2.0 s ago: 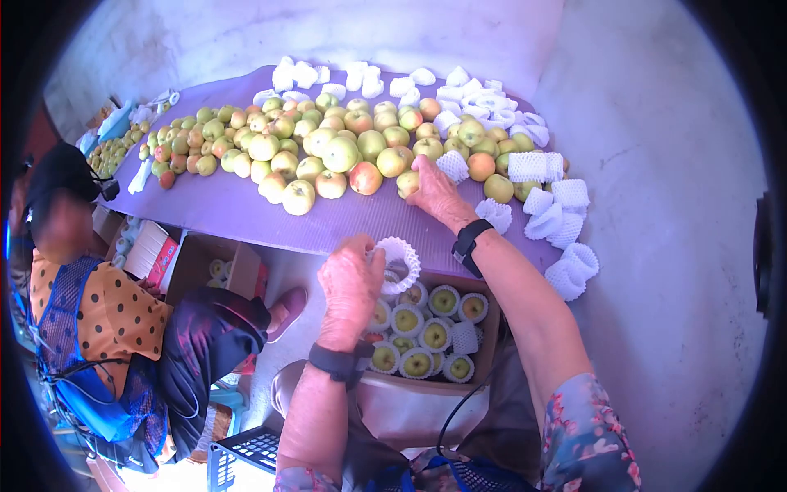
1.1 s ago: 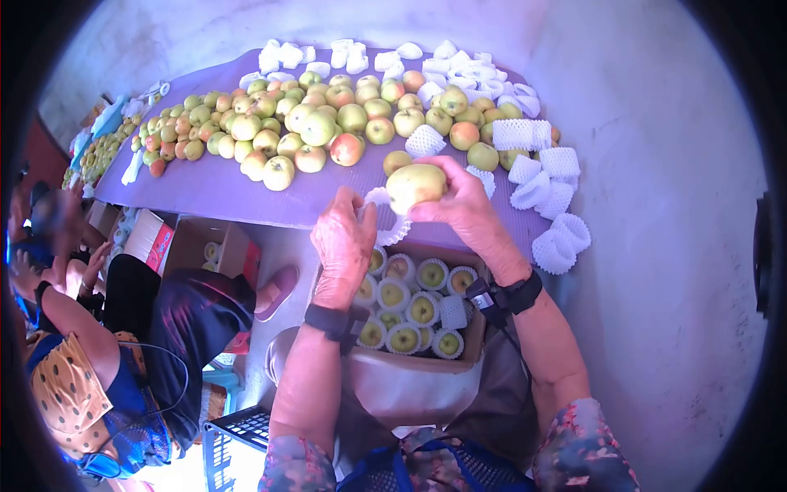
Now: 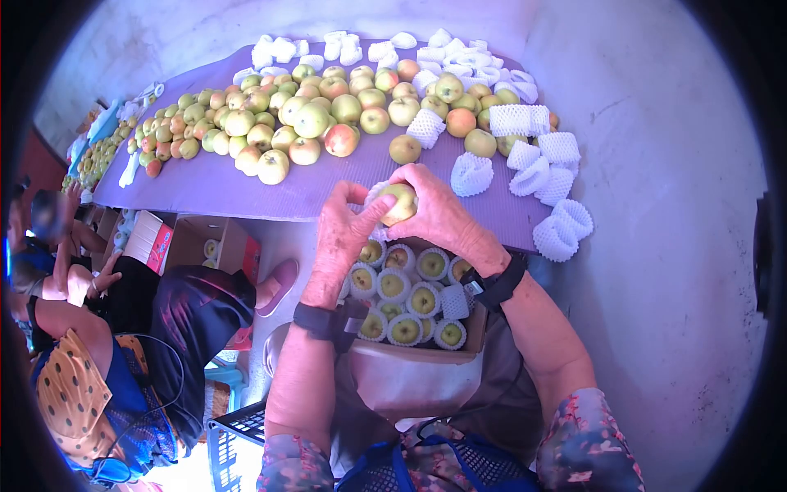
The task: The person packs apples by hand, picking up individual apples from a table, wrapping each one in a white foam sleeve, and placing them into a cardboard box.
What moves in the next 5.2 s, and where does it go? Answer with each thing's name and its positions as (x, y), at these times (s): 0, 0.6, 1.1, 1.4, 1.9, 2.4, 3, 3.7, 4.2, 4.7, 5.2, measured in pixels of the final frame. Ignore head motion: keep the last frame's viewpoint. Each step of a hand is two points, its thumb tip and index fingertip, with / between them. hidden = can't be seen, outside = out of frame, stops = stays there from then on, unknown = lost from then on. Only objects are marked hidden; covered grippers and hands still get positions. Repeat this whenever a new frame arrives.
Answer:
large yellow-green apple: (396, 203) (382, 198) (388, 206) (383, 200) (389, 201) (391, 199) (364, 196) (366, 196) (379, 207) (383, 190) (378, 204)
white foam sleeve: (380, 209) (383, 201) (388, 207) (384, 202) (389, 198) (390, 201) (362, 198) (365, 197) (377, 208) (381, 192) (376, 205)
left hand: (385, 201)/(363, 196) (396, 203)/(377, 176) (395, 212)/(373, 178) (390, 205)/(373, 179) (360, 189)/(363, 187) (364, 196)/(359, 193) (354, 193)/(354, 182) (357, 192)/(358, 178) (379, 202)/(374, 188) (332, 183)/(362, 180) (366, 205)/(367, 193)
right hand: (390, 232)/(395, 187) (403, 218)/(398, 171) (417, 205)/(403, 183) (406, 209)/(399, 179) (387, 224)/(387, 174) (383, 218)/(394, 168) (378, 222)/(382, 167) (387, 227)/(386, 173) (378, 244)/(378, 166) (370, 222)/(387, 159) (370, 234)/(376, 176)

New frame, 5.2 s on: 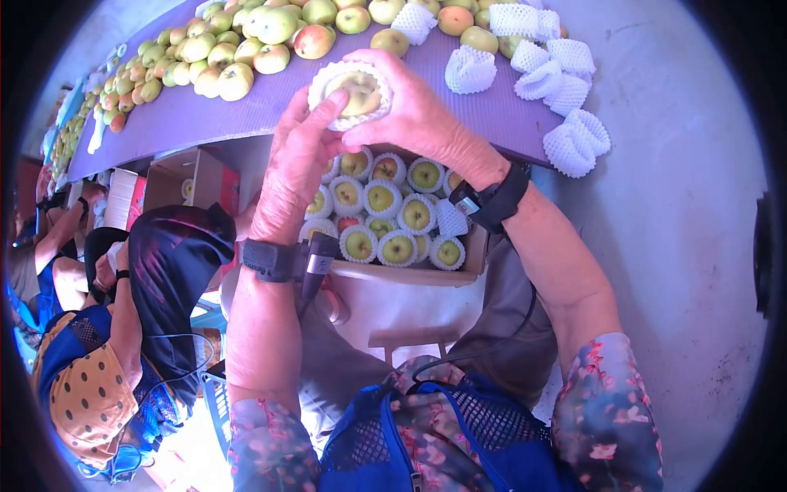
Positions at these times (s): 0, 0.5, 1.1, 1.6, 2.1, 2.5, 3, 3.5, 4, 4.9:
large yellow-green apple: (353, 93) (365, 104) (361, 97) (364, 93) (356, 107) (353, 114) (356, 104) (365, 107) (366, 106) (378, 160)
white foam sleeve: (350, 95) (364, 108) (361, 100) (364, 96) (356, 108) (351, 115) (353, 106) (360, 108) (361, 107) (376, 163)
left hand: (337, 94)/(341, 85) (361, 94)/(365, 90) (339, 88)/(350, 87) (339, 91)/(343, 89) (338, 92)/(349, 91) (341, 97)/(345, 98) (341, 92)/(355, 85) (360, 94)/(364, 85) (359, 94)/(362, 87) (311, 100)/(326, 111)
right hand: (344, 130)/(349, 61) (357, 125)/(366, 75) (359, 124)/(365, 73) (356, 115)/(370, 69) (355, 151)/(357, 72) (347, 152)/(346, 68) (347, 134)/(351, 68) (349, 135)/(358, 67) (355, 139)/(360, 76) (379, 190)/(374, 132)

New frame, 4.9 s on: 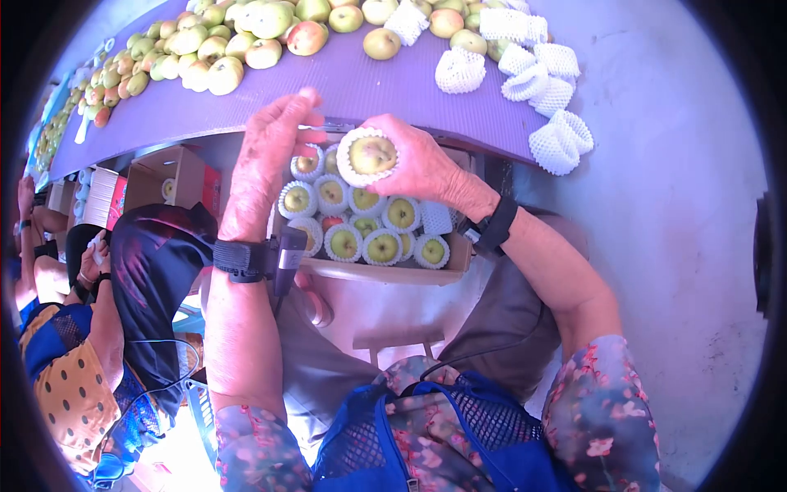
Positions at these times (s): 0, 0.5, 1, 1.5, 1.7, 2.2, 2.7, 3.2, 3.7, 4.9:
large yellow-green apple: (370, 155) (383, 117) (383, 167) (398, 171) (406, 172) (409, 174) (403, 176) (402, 177) (397, 175) hidden
white foam sleeve: (368, 157) (377, 120) (380, 170) (396, 173) (405, 173) (407, 175) (402, 175) (400, 178) (396, 176) hidden
left hand: (308, 91)/(319, 104) (314, 101)/(322, 113) (349, 104)/(352, 115) (355, 114)/(353, 121) (361, 117)/(354, 123) (374, 124)/(362, 127) (376, 130)/(360, 125) (377, 139)/(359, 130) (373, 149)/(354, 138) (369, 153)/(351, 144)
right hand: (370, 185)/(366, 127) (370, 156)/(377, 96) (387, 192)/(375, 138) (397, 192)/(397, 158) (403, 190)/(406, 158) (403, 190)/(411, 158) (397, 195)/(407, 161) (394, 198)/(405, 161) (387, 184)/(390, 155) (388, 148)/(388, 144)

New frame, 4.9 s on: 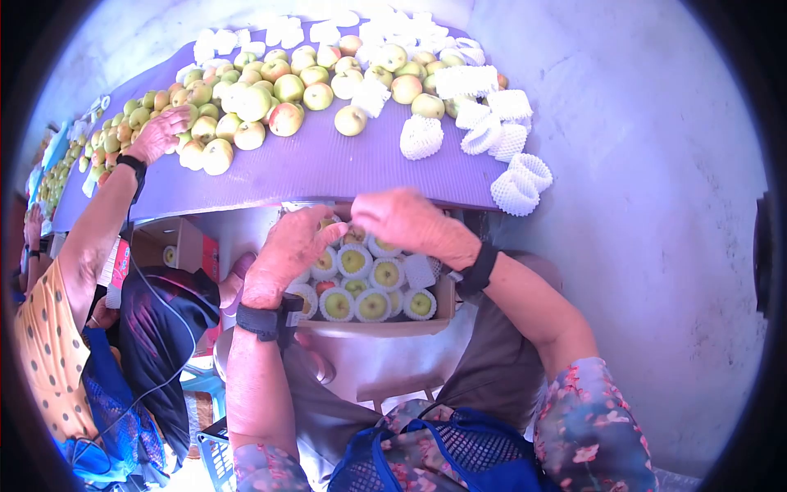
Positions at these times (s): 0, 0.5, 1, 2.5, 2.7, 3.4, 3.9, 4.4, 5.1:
white foam sleeve: (421, 137) (423, 134) (365, 176) (284, 211) (278, 206) (303, 210) (319, 217) (328, 220) (335, 218)
small yellow-green apple: (350, 121) (350, 121) (350, 121) (350, 121) (349, 120) (349, 129) (356, 131) (363, 131) (373, 133)
left hand: (345, 228)/(331, 220) (359, 220)/(345, 208) (350, 190)/(336, 154) (267, 197)/(259, 182) (260, 197)/(252, 180) (290, 193)/(280, 186) (303, 202)/(295, 197) (320, 205)/(304, 201) (327, 202)/(310, 200)
right hand: (361, 221)/(360, 217) (421, 149)/(415, 138) (382, 157)/(363, 151) (361, 119)/(362, 98) (354, 130)/(348, 103) (353, 141)/(349, 115) (355, 148)/(360, 113) (355, 142)/(370, 115) (364, 142)/(378, 112)

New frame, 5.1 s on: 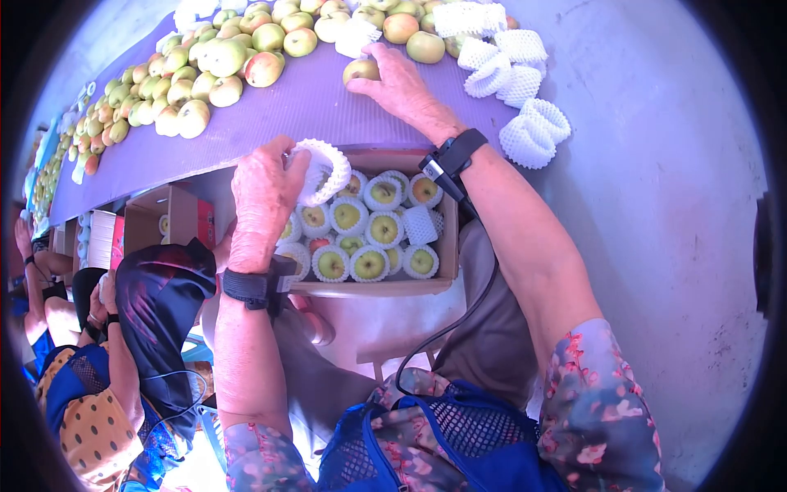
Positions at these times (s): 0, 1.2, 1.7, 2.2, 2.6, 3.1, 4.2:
white foam sleeve: (318, 171) (285, 100) stops
white foam sleeve: (419, 225) (418, 225) (397, 207) (384, 216) (387, 221) (374, 225) (341, 173)
left hand: (305, 154)/(288, 153) (279, 121)/(253, 105) (323, 173)/(328, 175) (369, 217)/(363, 193) (368, 223)/(372, 207) (372, 210)/(366, 195) (327, 165)/(320, 149)
right hand: (349, 84)/(366, 52) (426, 225)/(434, 201) (414, 220)/(412, 192) (398, 228)/(388, 225) (389, 244)/(383, 241) (387, 252)/(375, 242) (421, 52)/(433, 33)

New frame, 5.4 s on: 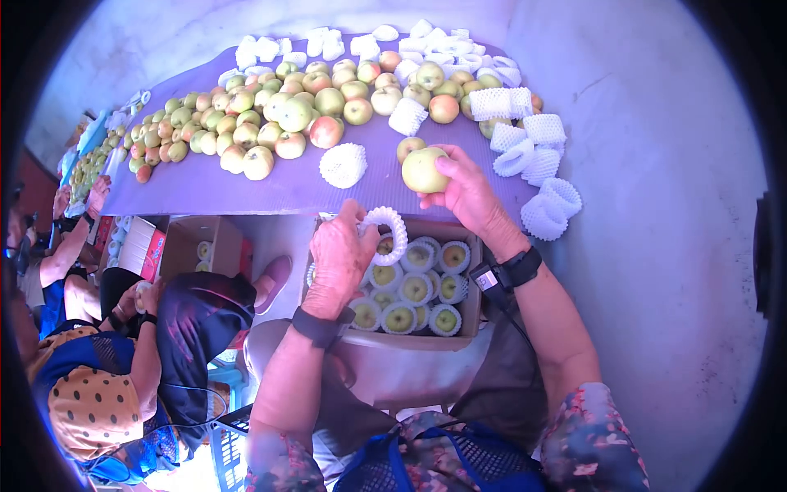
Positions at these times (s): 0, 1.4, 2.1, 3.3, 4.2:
white foam sleeve: (382, 236) (375, 237) (375, 240) (367, 222) (374, 210)
yellow-green apple: (425, 170) (390, 208) (387, 219) (387, 216) (370, 205)
left hand: (371, 229)/(357, 221) (362, 225)/(348, 220) (362, 225)/(349, 218) (358, 211)/(356, 216) (364, 209)/(356, 183)
right hand: (440, 158)/(424, 154) (388, 220)/(386, 184) (383, 240)/(382, 191) (379, 241)/(388, 198) (398, 192)/(386, 194)

